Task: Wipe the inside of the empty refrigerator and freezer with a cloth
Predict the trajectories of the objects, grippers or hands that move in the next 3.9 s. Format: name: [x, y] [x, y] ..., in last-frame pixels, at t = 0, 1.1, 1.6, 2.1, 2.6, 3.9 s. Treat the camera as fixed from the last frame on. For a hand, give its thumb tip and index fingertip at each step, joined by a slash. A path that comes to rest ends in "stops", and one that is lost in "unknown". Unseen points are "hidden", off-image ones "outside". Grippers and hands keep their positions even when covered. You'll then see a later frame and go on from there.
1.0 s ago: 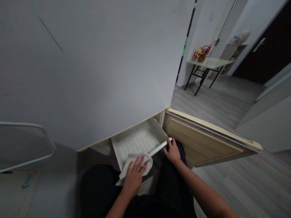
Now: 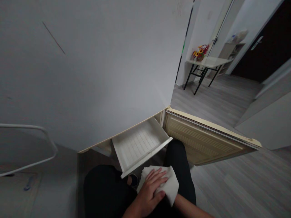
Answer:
white cloth: [163, 181] [157, 147] [149, 131] [146, 144] [136, 156] [146, 147]
white plastic freezer drawer: [140, 146] [141, 147] [133, 135] stops
left hand: [165, 192]/[169, 178] [141, 166]/[146, 163] [138, 143]/[136, 137] [145, 148]/[141, 144] [134, 151]/[135, 153] [144, 154]/[145, 152]
right hand: [153, 184]/[165, 172] [158, 142]/[157, 142] [150, 127]/[148, 129] [148, 141]/[144, 143] [138, 154]/[137, 155] [146, 147]/[145, 148]

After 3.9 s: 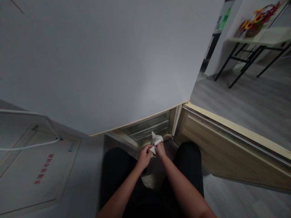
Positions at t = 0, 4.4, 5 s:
white cloth: [155, 142] [148, 137] [156, 132]
white plastic freezer drawer: [146, 134] [156, 141] [152, 142]
left hand: [152, 150]/[153, 147] [147, 154]/[144, 149] [145, 156]/[145, 156]
right hand: [155, 142]/[154, 142] [139, 146]/[139, 143] [158, 132]/[159, 126]

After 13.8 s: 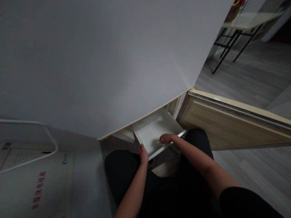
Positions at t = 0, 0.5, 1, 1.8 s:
white cloth: [161, 141] [185, 127] [179, 129] [176, 132]
right hand: [163, 144]/[161, 143] [187, 130]/[187, 127] [175, 136]/[178, 130] [174, 135]/[176, 130]

